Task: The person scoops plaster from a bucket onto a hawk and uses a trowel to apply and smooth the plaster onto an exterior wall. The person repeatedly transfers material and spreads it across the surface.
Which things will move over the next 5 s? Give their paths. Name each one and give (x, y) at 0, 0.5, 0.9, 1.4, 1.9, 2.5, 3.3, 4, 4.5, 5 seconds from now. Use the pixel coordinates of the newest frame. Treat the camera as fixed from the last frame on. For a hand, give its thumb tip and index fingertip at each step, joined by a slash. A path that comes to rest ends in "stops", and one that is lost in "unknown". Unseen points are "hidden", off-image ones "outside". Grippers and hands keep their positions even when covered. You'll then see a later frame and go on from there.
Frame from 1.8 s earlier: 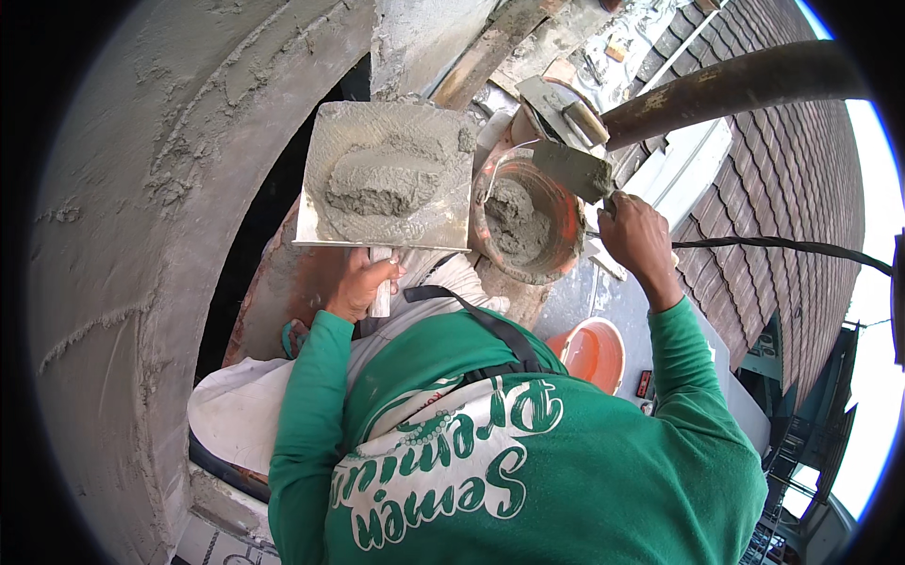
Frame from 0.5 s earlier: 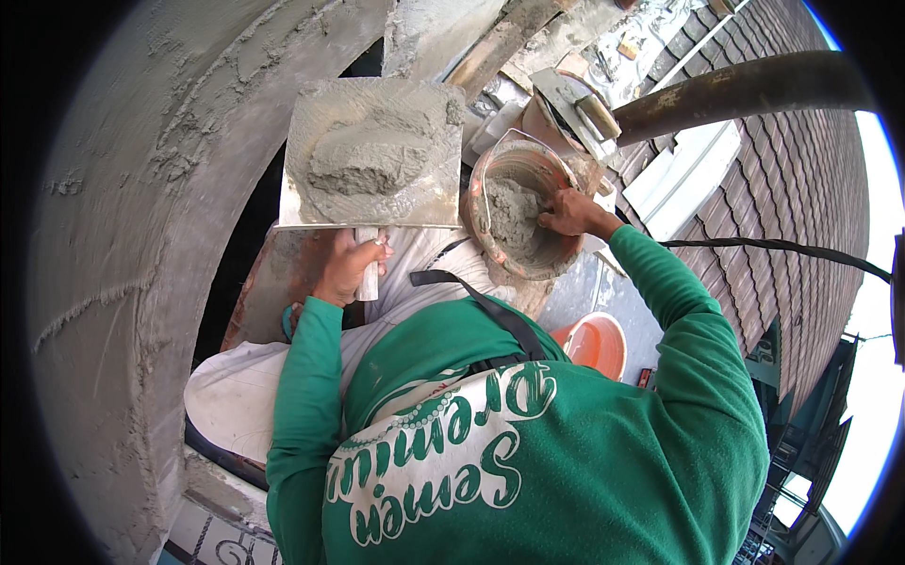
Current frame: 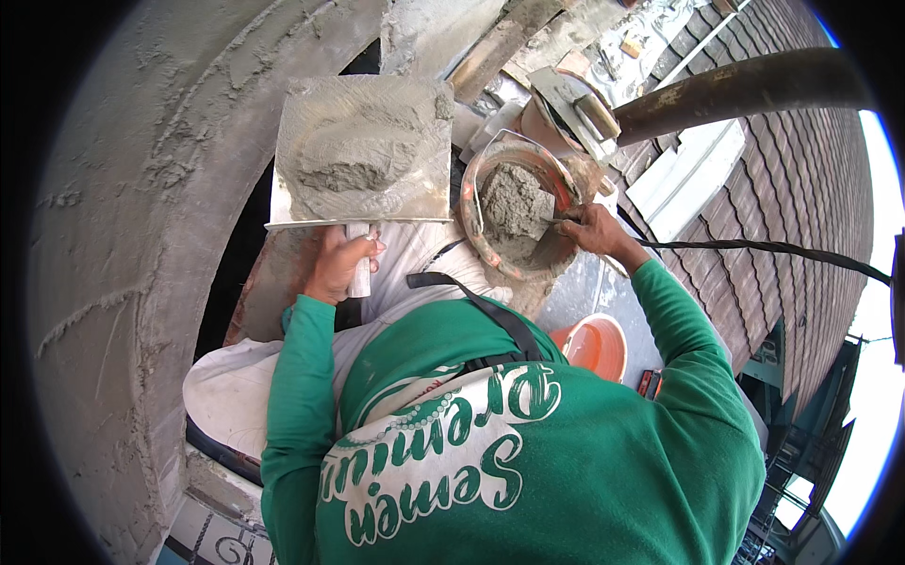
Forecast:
square metal plaster hawk: (363, 153) (398, 163) (381, 166) (378, 161) (377, 129) (348, 62) (189, 13) (118, 121) (98, 118) (102, 110)
wood-handled scooping bucket trowel: (540, 212) (511, 123) (576, 164) (549, 227) stops
rectangular steel finishing trowel: (580, 113) (580, 113) (580, 113) (572, 109) (597, 38) (458, 124) hidden hidden hidden hidden
left hand: (373, 245)/(375, 224) (404, 258)/(407, 236) (389, 263)/(390, 239) (385, 265)/(386, 238) (385, 232)/(393, 204) (383, 197)/(381, 164) (249, 140)/(237, 117) (201, 264)/(193, 224) (185, 259)/(180, 224) (185, 263)/(180, 232)
right hand: (563, 227)/(565, 225) (544, 180)/(549, 164) (589, 227)/(598, 216) (587, 114)/(601, 107) (639, 92)/(608, 72) (504, 185)/(470, 127) unknown

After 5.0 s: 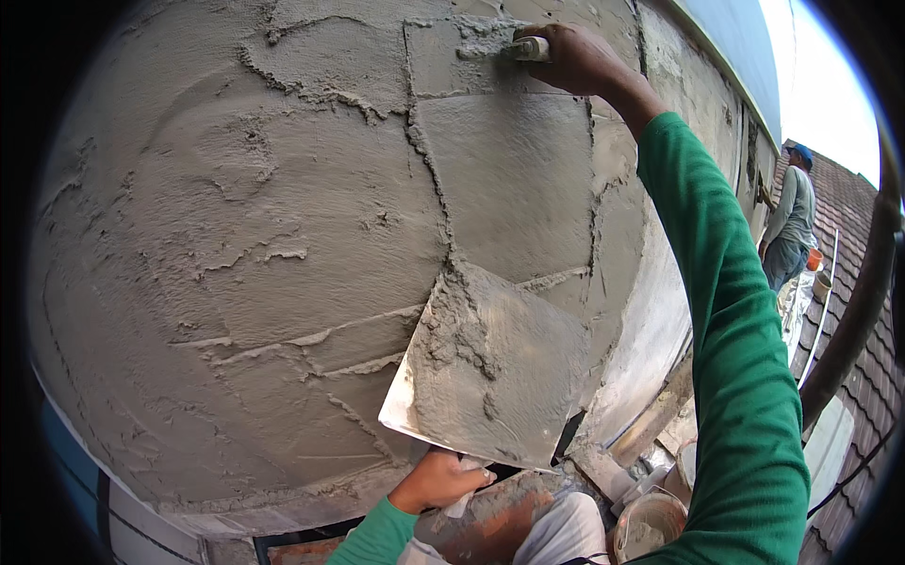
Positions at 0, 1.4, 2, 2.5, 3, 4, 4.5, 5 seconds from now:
square metal plaster hawk: (488, 367) (514, 432) (458, 365) (458, 418) (435, 459) (485, 486) (597, 461) (618, 466)
rectangular steel finishing trowel: (488, 56) (542, 465) (524, 281) (439, 88) (480, 154) (699, 377) (706, 465) (719, 476)
left hand: (488, 474)/(491, 460) (526, 520)/(525, 490) (476, 467)/(472, 444) (466, 510)/(461, 480) (451, 538)/(442, 511) (470, 559)/(473, 550) (579, 515)/(588, 504) (626, 507)/(625, 506)
right hand: (530, 63)/(520, 37) (584, 470)/(575, 455) (550, 305)/(543, 287) (487, 108)/(485, 90) (526, 181)/(522, 157) (714, 390)/(718, 369) (714, 462)/(721, 454) (665, 561)/(667, 558)

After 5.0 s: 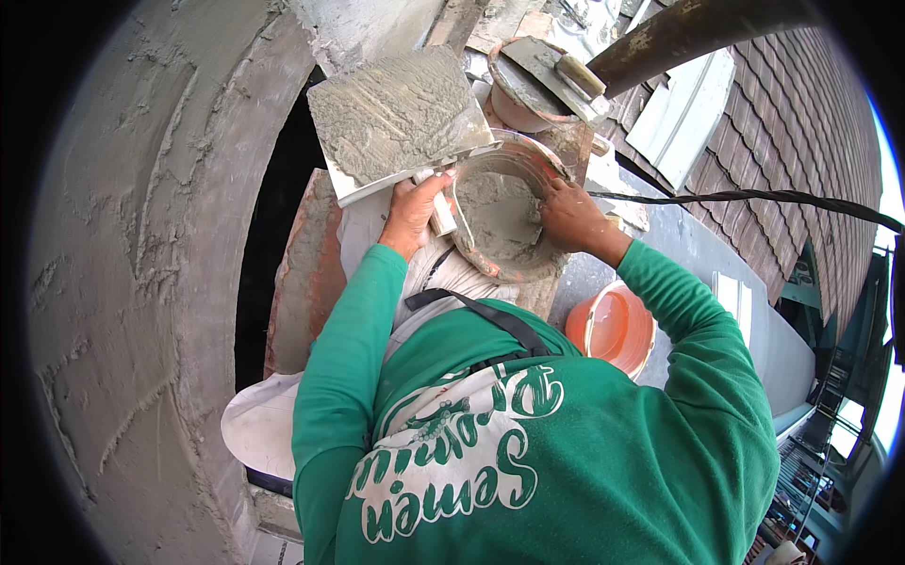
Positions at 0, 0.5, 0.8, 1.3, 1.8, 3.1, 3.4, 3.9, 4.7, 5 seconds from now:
square metal plaster hawk: (402, 121) (497, 110) (524, 112) (485, 109) (468, 113) (448, 148) (440, 147) (431, 142) (471, 134) (469, 131)
wood-handled scooping bucket trowel: (532, 215) (575, 256) (561, 238) (553, 227) (561, 221) (553, 274) (538, 278) (555, 251) (566, 212) (545, 252)
left hand: (451, 175)/(450, 170) (514, 218)/(513, 191) (515, 214)/(516, 197) (504, 214)/(503, 207) (491, 213)/(489, 199) (486, 247)/(488, 230) (482, 243)/(483, 228) (474, 232)/(475, 215) (495, 235)/(495, 223) (497, 234)/(499, 219)
right hand: (555, 222)/(556, 215) (575, 255)/(571, 267) (551, 252)/(558, 247) (582, 261)/(578, 252) (566, 258)/(564, 250) (549, 277)/(553, 286) (535, 275)/(534, 283) (582, 242)/(547, 253) (568, 245)/(568, 237) (579, 282)/(583, 276)

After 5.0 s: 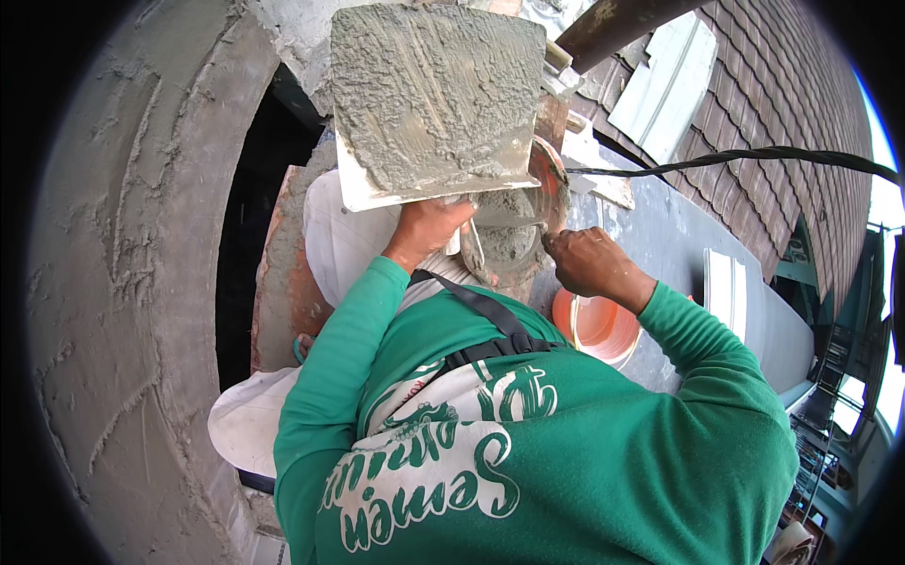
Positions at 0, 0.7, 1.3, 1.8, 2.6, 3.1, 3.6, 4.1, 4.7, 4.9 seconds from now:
square metal plaster hawk: (437, 103) (474, 124) (429, 109) (434, 118) (465, 147) (455, 165) (425, 158) (406, 180) (424, 105) (431, 81)
wood-handled scooping bucket trowel: (526, 223) (539, 234) (524, 247) (592, 226) (597, 142) (661, 128) (610, 197) stops
rectangular steel finishing trowel: (559, 65) (559, 65) (559, 65) (559, 65) (559, 65) (559, 65) (555, 55) (557, 38) (507, 90) (499, 117)
left hand: (472, 205)/(474, 191) (495, 237)/(502, 221) (485, 204)/(482, 198) (473, 204)/(475, 177) (513, 267)/(505, 231) (492, 290)/(481, 261) (463, 294)/(456, 277) (457, 311)/(454, 305) (477, 256)/(472, 219) (488, 246)/(479, 212)
right hand: (564, 254)/(569, 247) (540, 241)/(548, 237) (534, 248)/(540, 265) (607, 236)/(614, 257) (623, 189)/(626, 172) (669, 203)/(677, 190) (629, 43)/(643, 34) (625, 40)/(632, 34) (715, 189)/(707, 102) (689, 212)/(678, 134)

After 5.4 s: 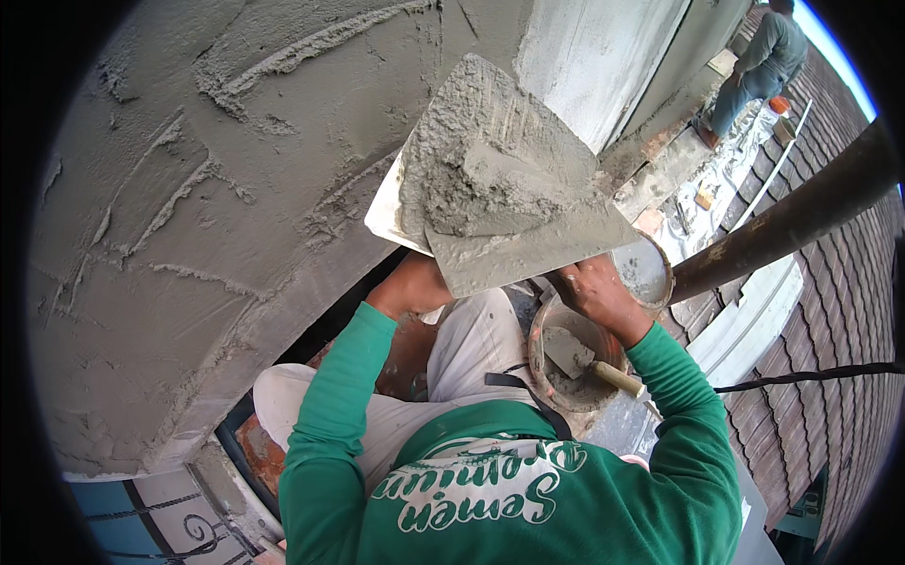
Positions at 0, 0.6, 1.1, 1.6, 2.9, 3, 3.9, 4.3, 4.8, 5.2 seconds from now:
square metal plaster hawk: (488, 158) (445, 158) (420, 163) (368, 235) (404, 256) (404, 259) (381, 297) (380, 300) (379, 302) (373, 295)
rectangular steel finishing trowel: (534, 243) (524, 115) outside outside hidden hidden hidden outside (364, 5) (591, 88)
left hand: (468, 292)/(479, 255) (443, 237)/(450, 210) (408, 268)/(410, 238) (367, 336)/(368, 305) (389, 336)/(384, 307) (389, 340)/(384, 310) (376, 380)/(372, 349) (372, 384)/(370, 351) (371, 387)/(367, 358) (363, 374)/(359, 336)
right hand: (563, 278)/(549, 257) (536, 149)/(532, 122) outside outside unknown

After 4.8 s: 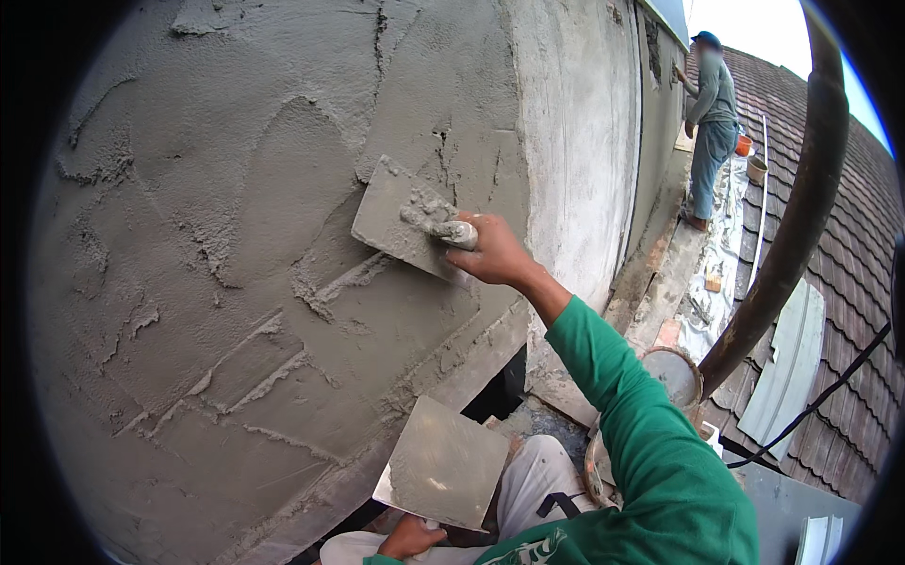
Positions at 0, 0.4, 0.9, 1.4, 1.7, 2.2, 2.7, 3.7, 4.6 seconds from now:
square metal plaster hawk: (443, 463) (436, 458) (449, 465) (539, 406) (578, 395) (606, 392) (639, 398) (647, 416) (552, 414)
wood-handled scooping bucket trowel: (627, 472) (627, 472) (627, 472) (627, 472) (634, 472) (665, 482) (640, 487) (662, 503) (651, 477)
rectangular steel finishing trowel: (416, 222) (595, 268) (705, 365) (665, 380) (676, 380) stops
left hand: (443, 535)/(436, 512) (433, 525)/(425, 494) (437, 532)/(444, 526) (527, 472)/(534, 459) (588, 440)/(592, 440) (618, 455)/(617, 449) (621, 470)/(625, 458) (633, 490)/(639, 477) (580, 461)/(581, 454)
right hand: (455, 253)/(453, 234) (595, 290)/(597, 274) (706, 368)/(718, 353) (677, 381)/(682, 374) (649, 481)/(657, 474) (668, 499)/(666, 505) (640, 520)/(642, 509) (659, 520)/(665, 520) (646, 503)/(647, 510)

